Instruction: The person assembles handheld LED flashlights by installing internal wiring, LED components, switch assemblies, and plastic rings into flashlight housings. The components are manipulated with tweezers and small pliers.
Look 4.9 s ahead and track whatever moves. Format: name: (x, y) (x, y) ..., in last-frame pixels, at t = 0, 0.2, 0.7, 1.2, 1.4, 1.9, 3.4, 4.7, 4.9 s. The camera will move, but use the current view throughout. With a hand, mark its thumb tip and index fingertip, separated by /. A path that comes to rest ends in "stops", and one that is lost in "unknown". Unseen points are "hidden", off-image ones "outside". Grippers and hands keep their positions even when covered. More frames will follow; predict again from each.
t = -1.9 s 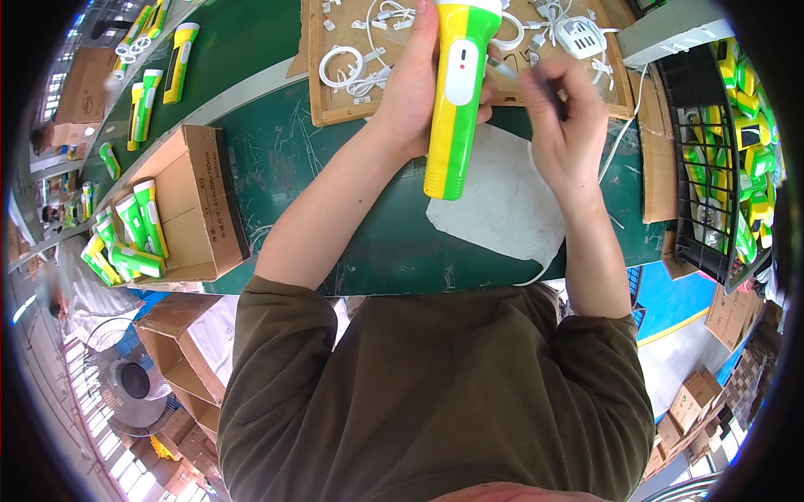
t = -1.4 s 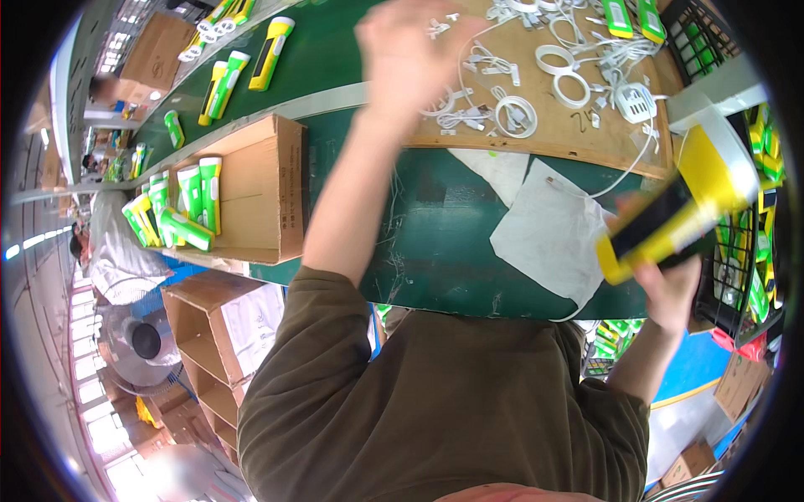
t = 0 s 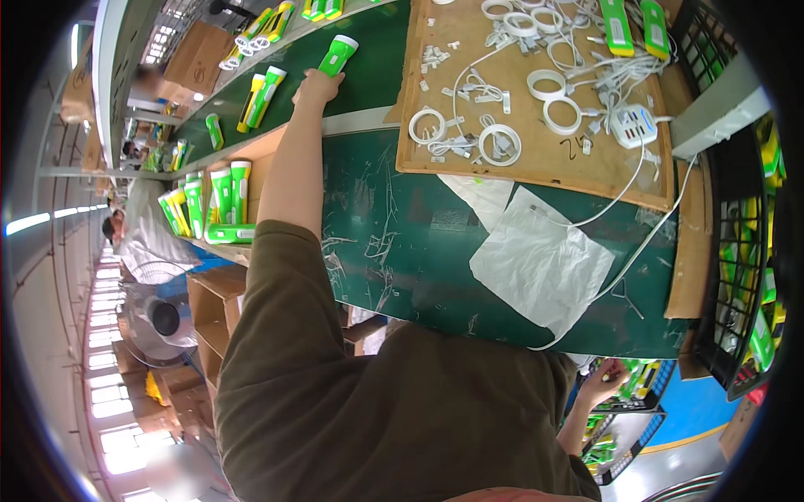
green and yellow flashlight: (332, 64) (341, 44) (353, 115) (414, 140) (420, 156) (398, 153) (433, 177) (399, 172) (402, 168)
small flat black card: hidden (610, 390) (648, 223) (543, 170) (520, 167) (474, 244) (606, 203) (543, 188) (548, 191)
white charging cable: (616, 201) (616, 201) (616, 201) (616, 201) (616, 201) (616, 201) (572, 172) (597, 195) (597, 195)
left hand: (343, 75)/(310, 75) (360, 50)/(344, 55) (420, 52)/(487, 70) (490, 94)/(510, 107) (502, 102)/(509, 103) (452, 77)/(487, 94) (471, 100)/(525, 130) (445, 54)/(501, 63) (442, 54)/(504, 71)
right hand: (613, 360)/(612, 365) (614, 373)/(613, 383) (612, 225)/(631, 206) (542, 171)/(546, 164) (521, 177)/(529, 169) (493, 253)/(473, 236) (542, 179)/(581, 194) (484, 207)/(527, 199) (491, 213)/(528, 205)

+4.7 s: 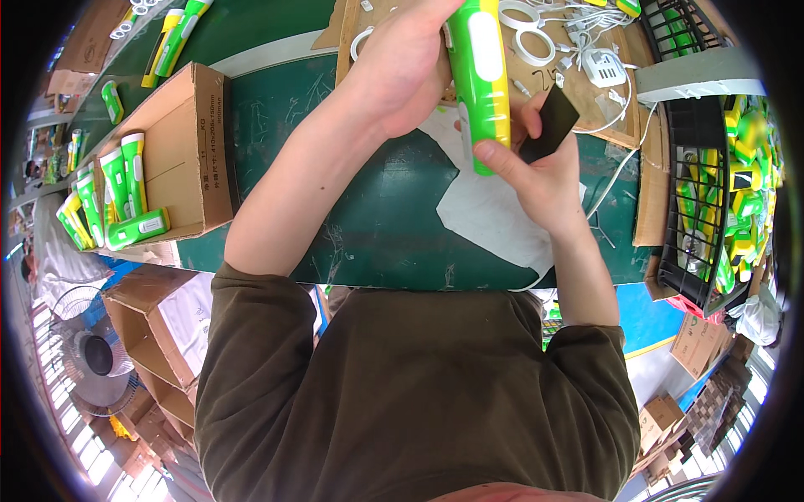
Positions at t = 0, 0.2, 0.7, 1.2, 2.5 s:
green and yellow flashlight: (481, 75) (493, 69) (674, 107) (746, 245) hidden
green and yellow flashlight: (161, 48) (161, 48) (161, 48) (172, 25) outside
small flat black card: (549, 124) (556, 128) (678, 190) (722, 298) hidden
left hand: outside outside (199, 24)/(171, 14) (178, 70)/(160, 49) outside/(347, 4)
right hand: (480, 143)/(523, 134) (491, 150)/(526, 141) (638, 170)/(653, 185) (716, 268)/(709, 278) unknown

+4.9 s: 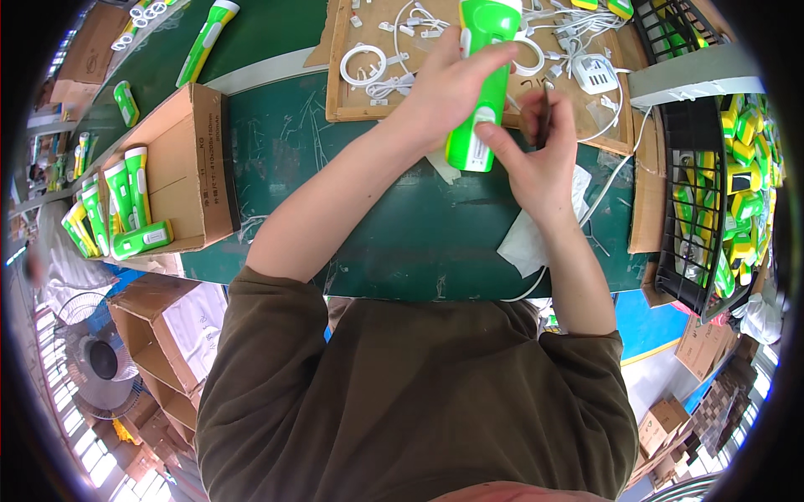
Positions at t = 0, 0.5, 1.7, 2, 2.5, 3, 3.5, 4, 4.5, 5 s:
green and yellow flashlight: (480, 82) (456, 71) (494, 121) (484, 120) (493, 100) (525, 99) (510, 77) (656, 97) hidden hidden
green and yellow flashlight: (206, 43) (206, 43) (206, 43) (206, 43) (206, 43) (206, 43) (206, 43) (258, 13) outside outside
small flat black card: (545, 115) (581, 127) (580, 138) (580, 132) (608, 128) (558, 143) (570, 123) (707, 150) (758, 174) (720, 155)
white charging cable: (590, 137) (591, 121) (595, 125) (597, 124) (547, 129) stops
left hand: (512, 46)/(498, 38) outside/(477, 37) (506, 56)/(515, 80) (482, 38)/(515, 81) (495, 22)/(522, 47) (490, 11)/(499, 3) outside (256, 32)/(229, 21) outside outside
right hand: (483, 125)/(528, 99) (538, 103)/(551, 98) (531, 126)/(532, 118) (536, 116)/(532, 109) (586, 97)/(573, 103) (500, 162)/(509, 121) (556, 130)/(496, 103) (684, 180)/(630, 114) (766, 160)/(759, 143) (738, 144)/(736, 129)

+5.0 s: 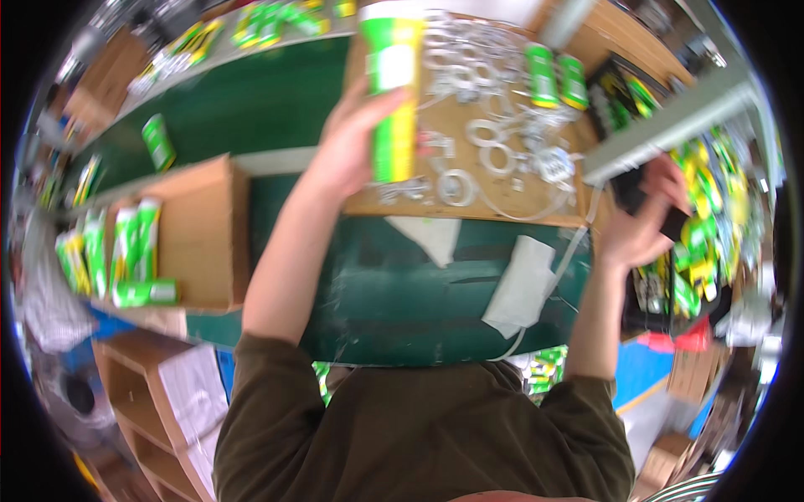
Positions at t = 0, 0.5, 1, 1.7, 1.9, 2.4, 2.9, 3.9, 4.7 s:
green and yellow flashlight: (393, 92) (407, 130) (428, 159) (449, 157) (430, 157) (427, 159) (463, 184) (468, 195) (468, 198)
small flat black card: (648, 203) (551, 214) (545, 216) (543, 217) (544, 216) (536, 208) (485, 221) (508, 209) (558, 226)
white charging cable: (521, 218) (521, 218) (521, 218) (521, 218) (521, 218) (521, 218) (521, 218) (521, 218) (549, 206)
left hand: (387, 81)/(407, 80) (388, 80)/(446, 96) (410, 96)/(454, 122) (412, 98)/(459, 111) (420, 114)/(451, 123) (418, 126)/(442, 148) (470, 158)/(457, 150) (464, 154)/(472, 166) (439, 132)/(487, 161)
right hand: (662, 189)/(660, 178) (537, 196)/(529, 192) (530, 198)/(523, 196) (528, 200)/(522, 197) (527, 199)/(521, 197) (529, 209)/(540, 194) (472, 223)/(483, 213) (467, 223)/(498, 198) (513, 210)/(535, 202)

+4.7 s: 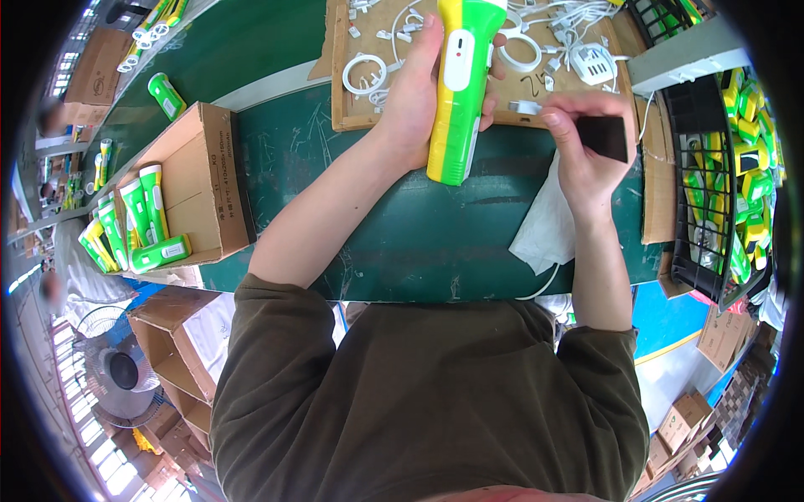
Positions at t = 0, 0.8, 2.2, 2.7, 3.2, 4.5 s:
green and yellow flashlight: (461, 88) (482, 100) hidden hidden hidden hidden
green and yellow flashlight: (160, 254) (160, 254) hidden (172, 250) (129, 227) (451, 110)
small flat black card: (603, 137) (567, 134) hidden hidden hidden (515, 124)
white charging cable: (590, 109) (587, 119) hidden (593, 137) stops
left hand: (423, 16)/(500, 48) (488, 62)/(482, 67) (152, 177)/(140, 161) (180, 230)/(157, 223) (147, 221)/(128, 201) (450, 67)/(466, 82)
right hand: (541, 111)/(570, 101) (527, 109)/(543, 105) (747, 207)/(755, 186) unknown

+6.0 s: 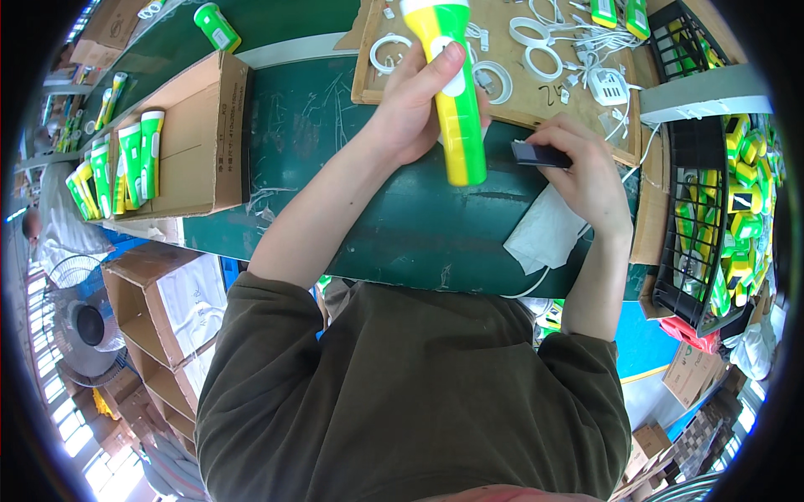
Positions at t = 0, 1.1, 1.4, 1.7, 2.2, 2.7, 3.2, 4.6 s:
green and yellow flashlight: (454, 90) (520, 109) (601, 372) (548, 324) hidden hidden hidden hidden
green and yellow flashlight: (149, 154) (149, 154) (157, 141) (128, 147) (262, 75) (454, 50) (465, 53) (557, 339)
small flat black card: (540, 154) hidden hidden hidden hidden (631, 303) (554, 109) hidden
left hand: (429, 33)/(475, 53) (481, 98)/(490, 70) (162, 125)/(142, 115) (153, 157)/(131, 150) (195, 31)/(303, 33) outside/(490, 34) (452, 1)/(495, 32) (145, 156)/(131, 140)
right hand: (548, 162)/(545, 146) (519, 180)/(548, 150) (582, 325)/(579, 308) (554, 330)/(544, 322) (584, 283)/(579, 288) (623, 307)/(638, 283) (538, 102)/(548, 87) (559, 360)/(556, 350)

